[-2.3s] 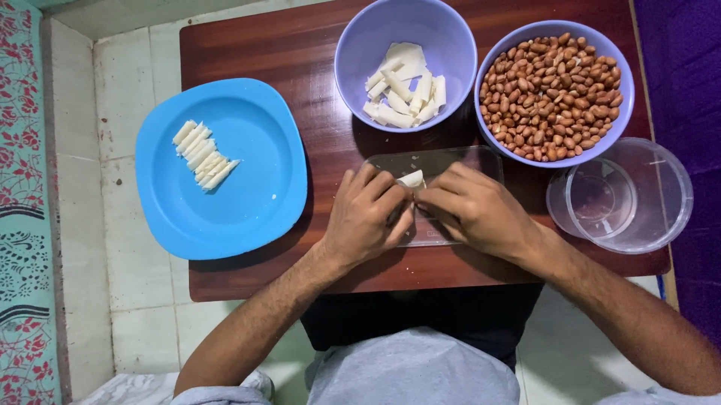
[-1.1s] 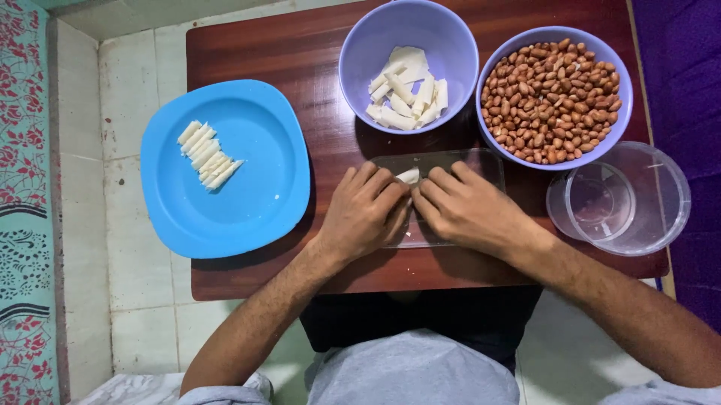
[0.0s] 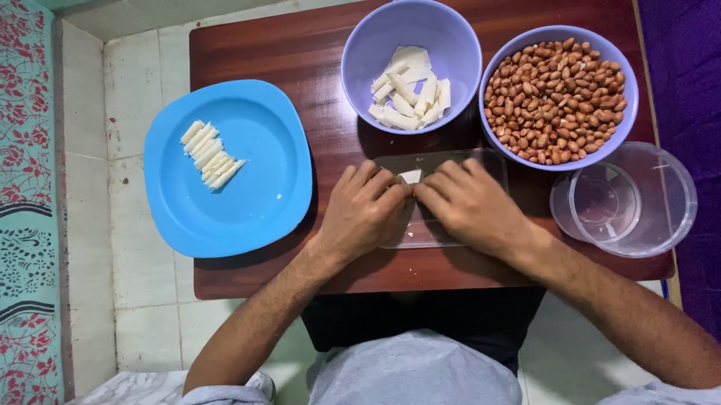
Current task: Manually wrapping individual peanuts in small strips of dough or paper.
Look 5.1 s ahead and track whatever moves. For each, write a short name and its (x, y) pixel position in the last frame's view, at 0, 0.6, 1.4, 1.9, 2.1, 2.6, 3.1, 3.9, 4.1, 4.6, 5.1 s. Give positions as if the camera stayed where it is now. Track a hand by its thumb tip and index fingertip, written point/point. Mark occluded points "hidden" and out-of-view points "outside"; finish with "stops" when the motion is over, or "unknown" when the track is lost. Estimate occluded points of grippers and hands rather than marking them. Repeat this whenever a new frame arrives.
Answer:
white dough strip: (410, 178) (416, 179) (421, 177) (420, 189) (421, 187) (420, 182) (421, 185) (421, 188) (424, 187) (425, 190) (424, 200)
left hand: (403, 192)/(408, 192) (402, 192)/(407, 190) (406, 195)/(411, 187) (410, 190)/(414, 183) (412, 188)/(411, 185) (410, 187)/(415, 184) (410, 185)/(414, 183) (413, 185)/(411, 185) (415, 188)/(415, 181) (420, 191)/(417, 189) (421, 201)/(408, 198)
right hand: (420, 196)/(421, 190) (423, 193)/(420, 188) (423, 189)/(427, 190) (427, 190)/(429, 190) (423, 193)/(426, 191) (426, 189)/(428, 187) (425, 188)/(429, 186) (433, 188)/(430, 187) (431, 187)/(432, 189) (432, 188)/(434, 186) (429, 196)/(421, 185)

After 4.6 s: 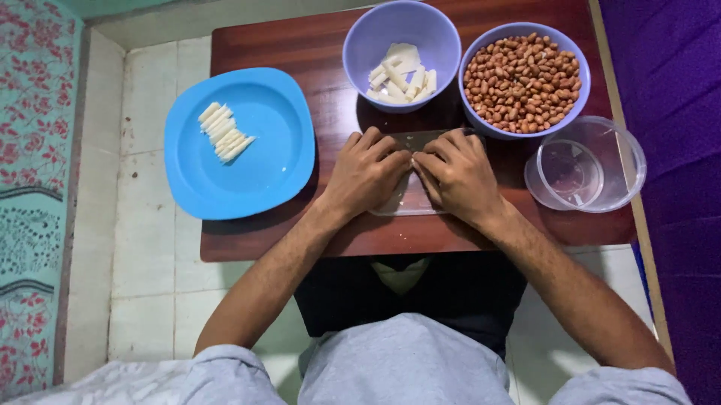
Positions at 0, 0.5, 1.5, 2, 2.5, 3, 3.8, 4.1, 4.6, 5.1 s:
white dough strip: (412, 161) (411, 163) (400, 141) (399, 113) (390, 124) (397, 120) (437, 157) (427, 148) (411, 142) (409, 141)
left hand: (408, 160)/(406, 158) (408, 161)/(397, 162) (397, 144)/(402, 131) (397, 120)/(398, 106) (406, 140)/(398, 103) (400, 121)/(406, 120) (430, 165)/(434, 140) (420, 153)/(429, 138) (404, 147)/(411, 130) (402, 146)/(408, 129)
right hand: (419, 161)/(420, 160) (416, 160)/(409, 151) (418, 140)/(412, 134) (409, 120)/(406, 114) (405, 121)/(403, 116) (445, 121)/(447, 104) (586, 148)/(597, 137) (485, 177)/(486, 149) (440, 148)/(445, 130) (440, 158)/(445, 139)

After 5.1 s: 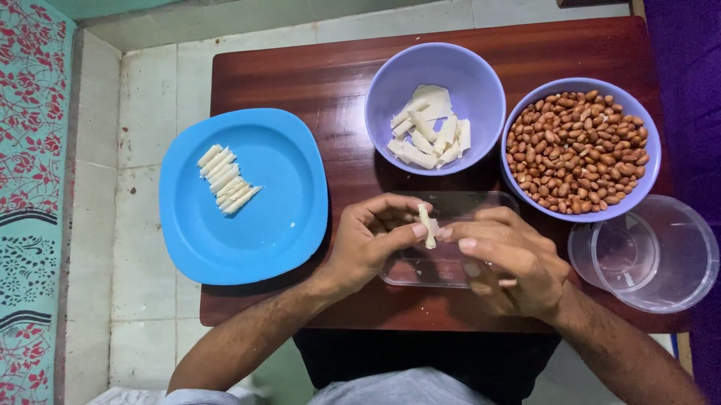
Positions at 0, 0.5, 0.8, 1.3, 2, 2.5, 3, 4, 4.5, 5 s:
left hand: (419, 234)/(425, 210) (417, 224)/(413, 201) (422, 223)/(421, 203) (422, 231)/(426, 218) (423, 236)/(424, 229) (422, 232)/(424, 227) (425, 231)/(426, 231) (426, 232)/(423, 231) (417, 221)/(415, 210) (424, 229)/(424, 216)
right hand: (464, 259)/(471, 247) (460, 253)/(460, 226) (425, 230)/(430, 203) (439, 227)/(435, 218) (442, 234)/(436, 235) (441, 235)/(436, 228) (439, 233)/(430, 223) (438, 228)/(429, 225) (441, 228)/(436, 211) (440, 231)/(434, 220)

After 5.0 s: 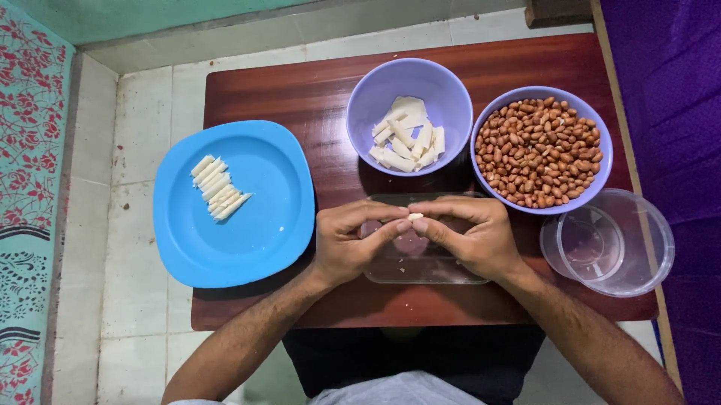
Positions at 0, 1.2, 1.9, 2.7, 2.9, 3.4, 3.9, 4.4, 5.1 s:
white dough strip: (412, 217) (402, 223) (410, 220) (401, 222) (397, 218) (396, 220) (395, 220) (400, 228) (405, 233)
left hand: (404, 225)/(404, 213) (409, 234)/(406, 216) (404, 227)/(399, 217) (405, 230)/(402, 215) (401, 228)/(396, 214) (401, 226)/(399, 215) (402, 231)/(397, 211) (410, 246)/(404, 226) (410, 247)/(399, 232)

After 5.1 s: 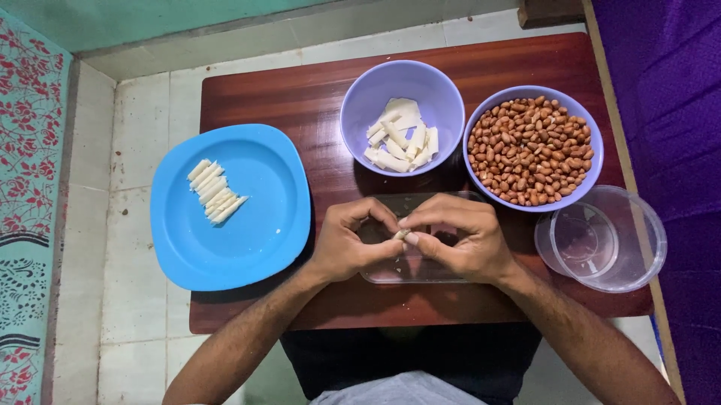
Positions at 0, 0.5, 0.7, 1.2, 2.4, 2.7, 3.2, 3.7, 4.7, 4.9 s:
white dough strip: (401, 234) (407, 227) (404, 229) (403, 212) (346, 278) (267, 287) (218, 228) (214, 217) (218, 227) (218, 227)
left hand: (407, 248)/(396, 233) (406, 242)/(404, 233) (406, 242)/(404, 232) (395, 225)/(394, 215) (328, 290)/(328, 288) (258, 298)/(251, 293) (207, 241)/(204, 234) (200, 230)/(199, 225) (354, 154)/(365, 155) (365, 165)/(378, 159)
right hand: (411, 237)/(405, 225) (412, 232)/(408, 212) (416, 228)/(410, 222) (426, 212)/(422, 206) (364, 279)/(355, 273) (291, 288)/(279, 285) (234, 218)/(223, 218) (229, 210)/(220, 207) (439, 151)/(426, 149) (428, 161)/(423, 153)

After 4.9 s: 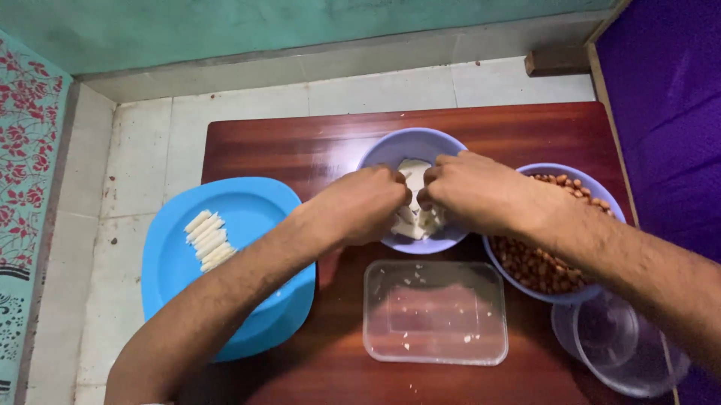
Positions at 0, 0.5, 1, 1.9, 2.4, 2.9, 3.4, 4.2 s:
white dough strip: hidden hidden hidden (441, 171) (434, 172) (426, 172) (445, 268) (425, 316)
left hand: (381, 212)/(394, 207) (381, 228)/(398, 196) (388, 218)/(424, 152) (398, 185)/(409, 172) (395, 177)/(397, 175) (412, 192)/(417, 159) (420, 287)/(417, 274) (403, 322)/(412, 299)
right hand: (445, 213)/(440, 204) (442, 208)/(442, 206) (437, 192)/(436, 190) (455, 181)/(437, 166) (406, 218)/(408, 207) (435, 189)/(418, 171) (457, 279)/(475, 257) (439, 315)/(425, 296)

